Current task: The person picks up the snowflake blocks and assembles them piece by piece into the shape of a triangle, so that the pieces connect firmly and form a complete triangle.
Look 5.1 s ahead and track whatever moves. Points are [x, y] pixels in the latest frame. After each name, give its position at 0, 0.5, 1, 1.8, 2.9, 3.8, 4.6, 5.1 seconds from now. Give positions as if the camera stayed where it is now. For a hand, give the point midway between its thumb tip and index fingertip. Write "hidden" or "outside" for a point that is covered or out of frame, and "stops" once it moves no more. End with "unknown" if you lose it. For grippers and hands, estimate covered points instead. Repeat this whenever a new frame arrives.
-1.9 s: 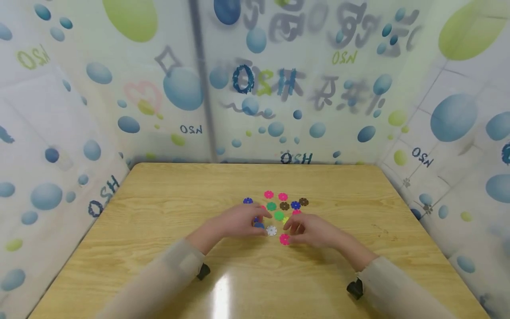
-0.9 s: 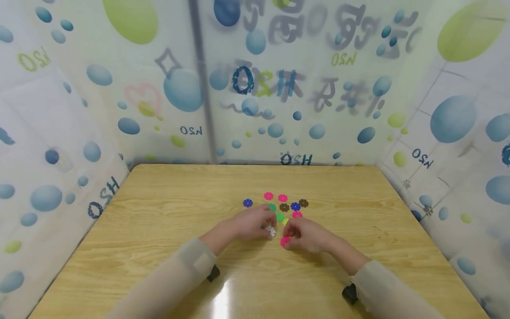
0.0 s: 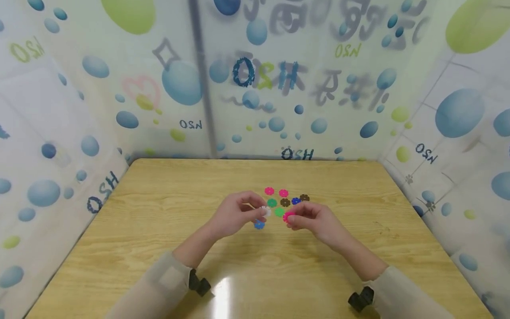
pink snowflake block: [288, 217] [280, 212] [278, 217] [276, 219] [272, 213] stops
yellow snowflake block: hidden hidden hidden hidden [289, 218] [287, 214] [282, 212] [279, 213]
right hand: [284, 217] [277, 210] [274, 216] [273, 218] [287, 212] [283, 216] [278, 213] [277, 215]

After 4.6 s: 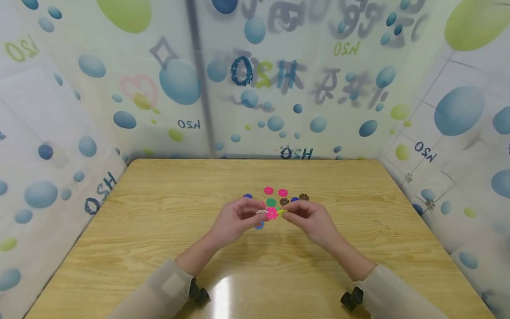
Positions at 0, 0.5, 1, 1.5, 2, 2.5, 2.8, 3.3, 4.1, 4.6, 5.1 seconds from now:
white snowflake block: [262, 212] [259, 213] [261, 214] [259, 212] [261, 214] [259, 214] [254, 211] stops
pink snowflake block: [272, 214] [269, 215] [271, 217] [270, 214] [272, 218] [268, 216] [263, 213] stops
yellow snowflake block: [281, 212] [279, 213] [279, 216] [278, 211] [278, 214] [276, 214] [274, 212] stops
pink snowflake block: hidden hidden hidden hidden hidden hidden hidden [297, 210] [297, 217] [290, 221] [283, 214]
right hand: [278, 212] [276, 214] [276, 216] [275, 212] [276, 215] [273, 216] [283, 214] [295, 216] [292, 219] [285, 219] [280, 212]

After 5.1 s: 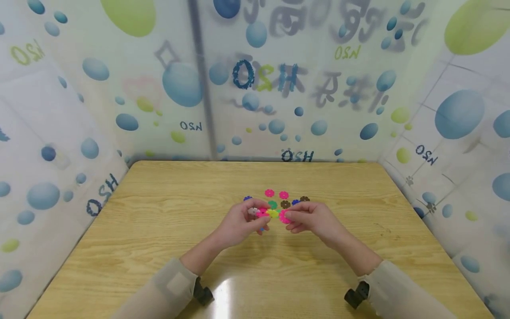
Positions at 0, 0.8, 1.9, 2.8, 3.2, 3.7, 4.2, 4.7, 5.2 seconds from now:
pink snowflake block: [284, 216] [284, 215] [282, 220] [281, 222] [275, 218] stops
brown snowflake block: [304, 199] [304, 199] [304, 199] [304, 199] [304, 199] [304, 200] [306, 202] [310, 208] [291, 215]
right hand: [281, 214] [280, 215] [277, 219] [277, 221] [294, 208] [300, 200] [302, 202] [305, 207] [287, 214]

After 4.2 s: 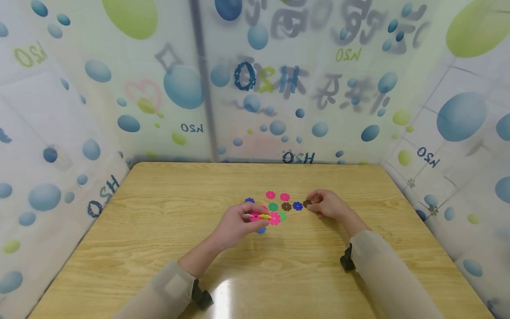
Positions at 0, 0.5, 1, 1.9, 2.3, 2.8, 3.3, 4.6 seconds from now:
white snowflake block: [247, 215] [247, 216] [248, 217] [247, 216] [248, 218] [248, 218] [247, 218] [254, 202]
pink snowflake block: [255, 217] [256, 218] [256, 218] [255, 218] [256, 220] [255, 220] [255, 221] [263, 207]
brown snowflake block: [307, 204] [311, 210] [292, 217] [283, 216] [282, 219] [281, 219] [282, 219] [288, 217]
left hand: [264, 219] [266, 219] [267, 218] [268, 218] [268, 221] [267, 222] [268, 221] [255, 202]
right hand: [303, 203] [306, 209] [288, 216] [280, 218] [278, 221] [277, 222] [278, 221] [284, 220]

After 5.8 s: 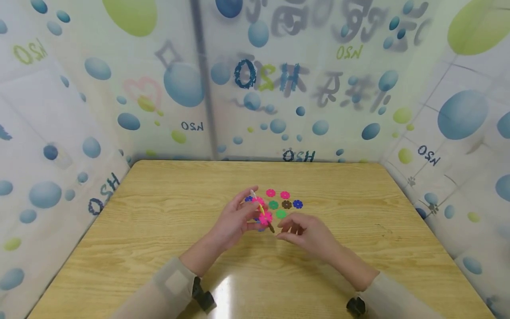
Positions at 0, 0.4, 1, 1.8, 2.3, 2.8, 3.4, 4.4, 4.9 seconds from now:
white snowflake block: [253, 195] [252, 195] [253, 196] [254, 199] [255, 197] [257, 197] [253, 201] [254, 203] [254, 206]
yellow snowflake block: [262, 209] [262, 210] [264, 211] [267, 212] [266, 212] [265, 213] [268, 213] [266, 217] [269, 218]
pink snowflake block: [265, 218] [266, 218] [268, 218] [272, 219] [270, 220] [270, 222] [275, 220] [271, 225] [276, 225]
brown snowflake block: [271, 228] [272, 227] [275, 227] [280, 227] [277, 229] [276, 231] [283, 227] [278, 233] [285, 232]
left hand: [254, 194] [254, 195] [256, 198] [258, 203] [259, 200] [259, 200] [258, 207] [259, 207] [258, 214]
right hand: [275, 232] [295, 206] [294, 202] [297, 207] stops

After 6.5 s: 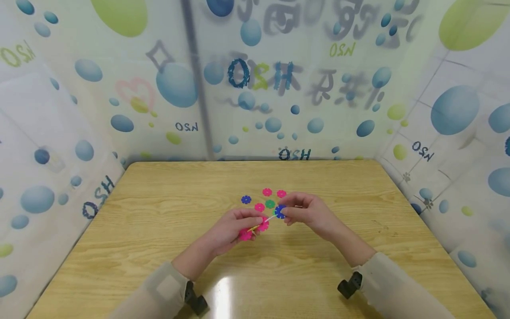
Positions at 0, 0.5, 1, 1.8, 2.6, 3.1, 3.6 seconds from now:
white snowflake block: [270, 218] [269, 221] [270, 221] [278, 209] [263, 221] [257, 220] [257, 221]
pink snowflake block: [263, 224] [262, 228] [262, 228] [269, 207] [259, 211] stops
yellow snowflake block: [254, 229] [254, 230] [253, 230] [261, 204] [254, 204] stops
pink snowflake block: [246, 234] [246, 237] [246, 236] [253, 203] [251, 197] stops
dark blue snowflake block: [280, 212] [278, 216] [277, 218] [285, 212] [267, 229] [260, 229] [259, 231]
left hand: [260, 219] [262, 222] [262, 218] [246, 201] [254, 203] stops
right hand: [277, 208] [274, 214] [273, 215] [282, 211] [266, 227] [282, 204] [285, 208]

